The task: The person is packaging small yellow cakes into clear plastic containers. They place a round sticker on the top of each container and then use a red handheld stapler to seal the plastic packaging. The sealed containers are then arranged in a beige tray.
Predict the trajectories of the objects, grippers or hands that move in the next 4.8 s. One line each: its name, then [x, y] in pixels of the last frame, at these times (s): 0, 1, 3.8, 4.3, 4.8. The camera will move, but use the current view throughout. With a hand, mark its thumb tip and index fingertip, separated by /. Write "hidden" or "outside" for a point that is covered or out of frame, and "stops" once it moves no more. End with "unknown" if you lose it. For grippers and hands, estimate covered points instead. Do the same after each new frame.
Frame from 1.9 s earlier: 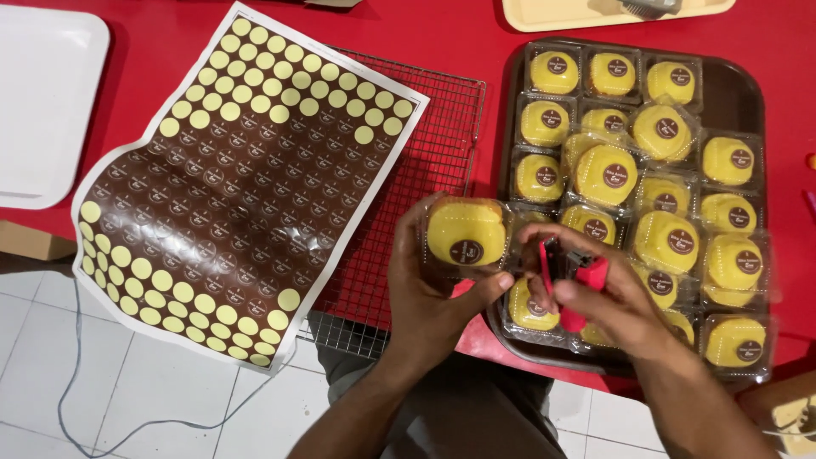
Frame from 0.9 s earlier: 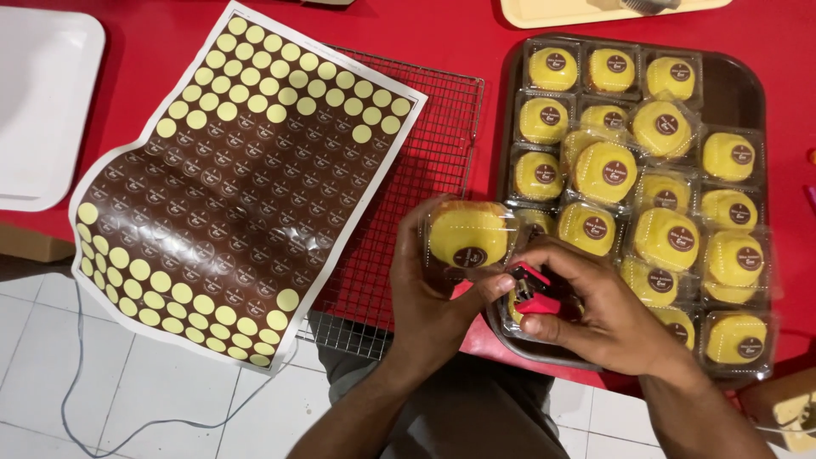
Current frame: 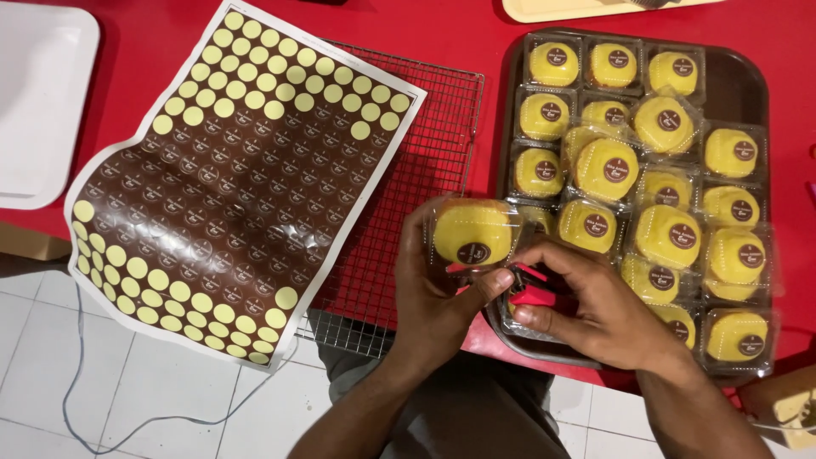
packaged yellow cake: [473, 235] [475, 234] [472, 229] [468, 256] [583, 255]
left hand: [507, 273]/[456, 204] [512, 273]/[462, 205] [464, 231]/[440, 196] [448, 252]/[442, 226] [374, 371]/[387, 377]

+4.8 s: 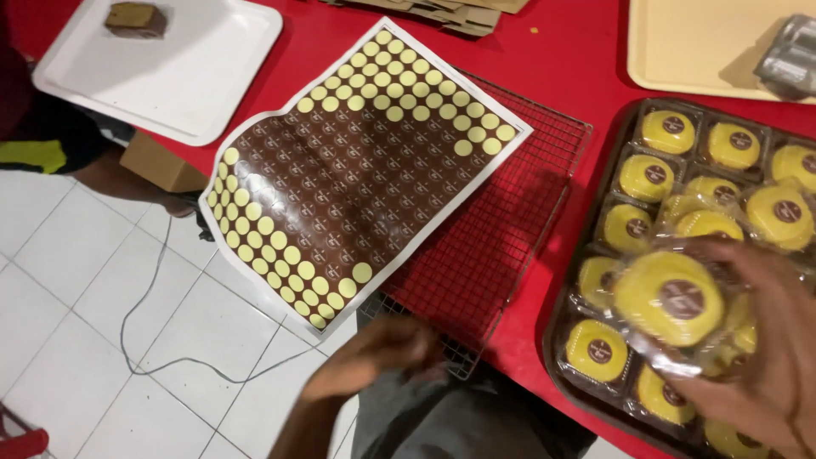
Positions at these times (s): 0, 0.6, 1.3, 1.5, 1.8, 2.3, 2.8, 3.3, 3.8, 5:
sticker sheet: [353, 176] [342, 173] [407, 121] [394, 120] [363, 55] outside [381, 6] stops
wire cooling rack: [459, 242] [459, 242] [459, 242] [459, 242] [459, 242] [459, 242] [459, 242] [459, 242] [459, 242] [399, 188]
packaged yellow cake: [668, 300] [701, 374] [678, 345] [691, 343] [702, 342] [734, 345] outside outside stops
packaged yellow cake: [708, 232] [708, 232] [708, 232] [708, 232] [708, 232] [708, 232] [708, 232] [705, 233] [686, 217] [686, 217]
packaged yellow cake: [780, 214] [780, 214] [780, 214] [780, 214] [780, 214] [780, 214] [780, 214] [780, 214] [786, 205] [728, 153]
left hand: [429, 353]/[436, 365] [231, 260]/[203, 227] [398, 181]/[335, 152] [367, 180]/[334, 149] [345, 131]/[324, 100] [384, 10]/[355, 1] [570, 43]/[545, 3] [705, 284]/[735, 194] [705, 160]/[714, 118] [525, 230]/[492, 174]
right hand: [647, 363]/[701, 244] [660, 416]/[735, 326] [647, 385]/[715, 303] [657, 377]/[722, 298] [671, 377]/[735, 298] [702, 383]/[790, 302] outside outside [752, 237]/[786, 177] [710, 172]/[721, 154]

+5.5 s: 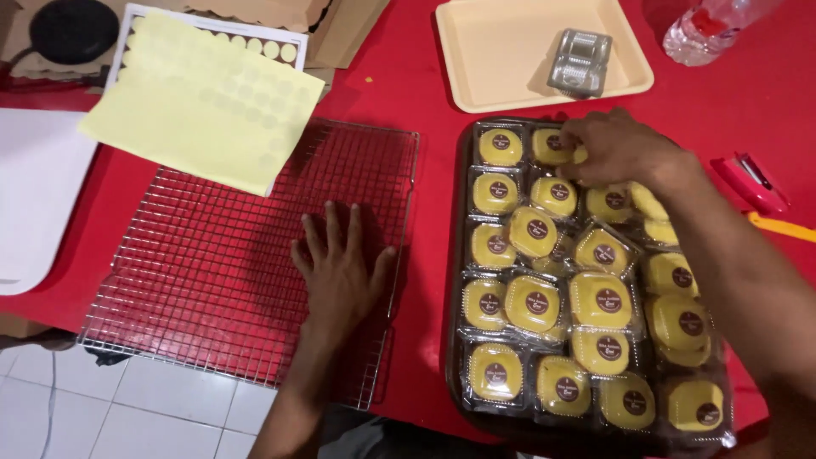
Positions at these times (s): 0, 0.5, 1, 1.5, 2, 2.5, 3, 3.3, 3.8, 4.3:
packaged yellow cake: [533, 231] [533, 231] [530, 225] [539, 207] [508, 204] [500, 166] stops
packaged yellow cake: [580, 153] [617, 177] [611, 177] [582, 186] [573, 178] stops
packaged yellow cake: [602, 252] [602, 252] [602, 252] [602, 252] [546, 252] [514, 186] stops
packaged yellow cake: [600, 301] [600, 301] [600, 301] [600, 301] [600, 301] [600, 301] [566, 253] [558, 239] stops
packaged yellow cake: [533, 303] [533, 303] [533, 303] [533, 303] [533, 303] [507, 312] [500, 262] stops
packaged yellow cake: [681, 323] [681, 323] [681, 323] [681, 323] [681, 323] [681, 323] [681, 323] [681, 323] [681, 323] [635, 291]
left hand: [393, 249]/[353, 208] [429, 243]/[388, 193] [537, 248]/[516, 193] [528, 242]/[544, 187] [564, 283]/[556, 217] [516, 359]/[511, 273] [527, 307]/[509, 243] [544, 403]/[518, 290] [523, 405]/[544, 354] [502, 313]/[500, 251]
right hand: [560, 178]/[568, 153] [607, 200]/[606, 152] [617, 220]/[613, 170] [584, 209]/[596, 182] [596, 224]/[586, 193] [586, 262]/[578, 213] [599, 293]/[593, 248] [624, 402]/[644, 319] [607, 392]/[618, 346] [617, 332]/[662, 299]

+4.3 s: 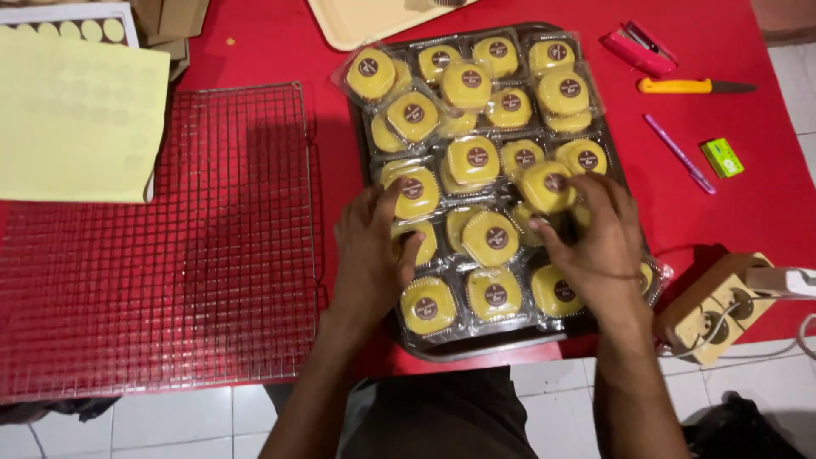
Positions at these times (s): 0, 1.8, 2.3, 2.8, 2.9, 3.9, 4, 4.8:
packaged yellow cake: [370, 73] [362, 122] [377, 164] [280, 224] [266, 242] [257, 269] [261, 270] [493, 133]
packaged yellow cake: [412, 191] [418, 208] stops
packaged yellow cake: [548, 186] hidden hidden [583, 203] [584, 207] [602, 172] [604, 169] [572, 202]
left hand: [423, 243]/[401, 180] [385, 159]/[357, 94] [417, 209]/[376, 121] [320, 253]/[279, 195] [305, 263]/[267, 214] [293, 301]/[246, 242] [300, 307]/[245, 240] [494, 168]/[494, 90]

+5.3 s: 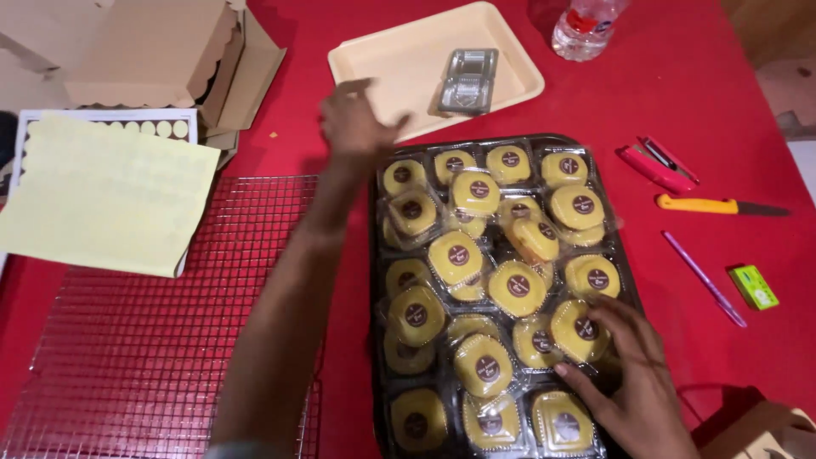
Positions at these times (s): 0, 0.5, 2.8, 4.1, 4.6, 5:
beige tray: [436, 70] [425, 69] [248, 315] [204, 355] [204, 355] [195, 354]
packaged yellow cake: [416, 315] [416, 315] [416, 315] [383, 339] [188, 405] [141, 455]
packaged yellow cake: [483, 365] [483, 365] [483, 365] [483, 365] [447, 374] [459, 375]
packaged yellow cake: [579, 329] [573, 327] [608, 297] [540, 380] [469, 422] [469, 422]
left hand: [414, 123]/[376, 96] [344, 107]/[339, 102] [227, 449]/[145, 430] [399, 370]/[378, 301] [230, 419]/[191, 364] [206, 444]/[147, 407]
right hand: [560, 369]/[578, 316] [557, 371]/[583, 308] [620, 276]/[622, 258] [523, 379]/[552, 317] [417, 400]/[408, 340] [433, 403]/[425, 337]

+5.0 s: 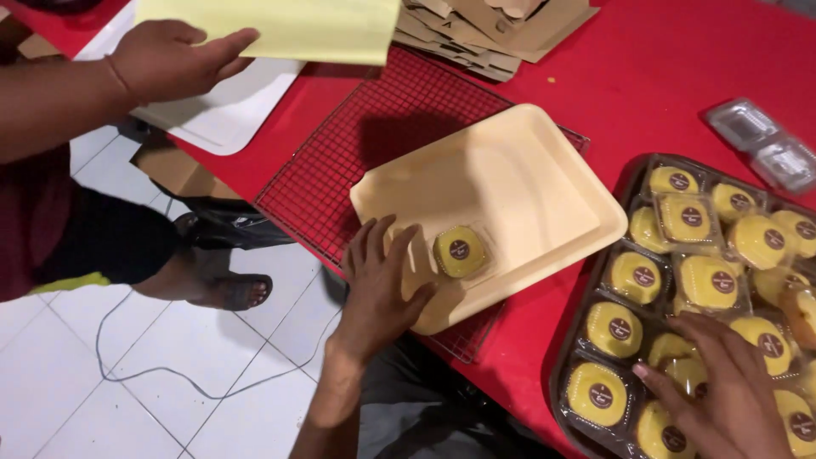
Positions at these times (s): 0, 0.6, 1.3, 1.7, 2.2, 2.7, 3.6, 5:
beige tray: [488, 214] [490, 209] [512, 236] [483, 212] [483, 211] [479, 209] [475, 204] [484, 206]
packaged yellow cake: [460, 251] [460, 251] [460, 251] [460, 251] [460, 251] [460, 251] [460, 251] [434, 255]
packaged yellow cake: [682, 370] [663, 362] [656, 343] [657, 343] [660, 352] [624, 336] [502, 229] [504, 233]
left hand: [435, 287]/[417, 232] [469, 294]/[446, 240] [448, 294]/[419, 229] [452, 300]/[435, 242] [422, 296]/[413, 236] [377, 253]/[373, 225] [429, 289]/[418, 234] [449, 285]/[416, 221]
right hand: [641, 377]/[670, 321] [604, 369]/[622, 315] [626, 365]/[638, 297] [613, 364]/[621, 293] [613, 360]/[631, 306] [629, 360]/[624, 314] [534, 224]/[510, 204] [505, 240]/[512, 206]

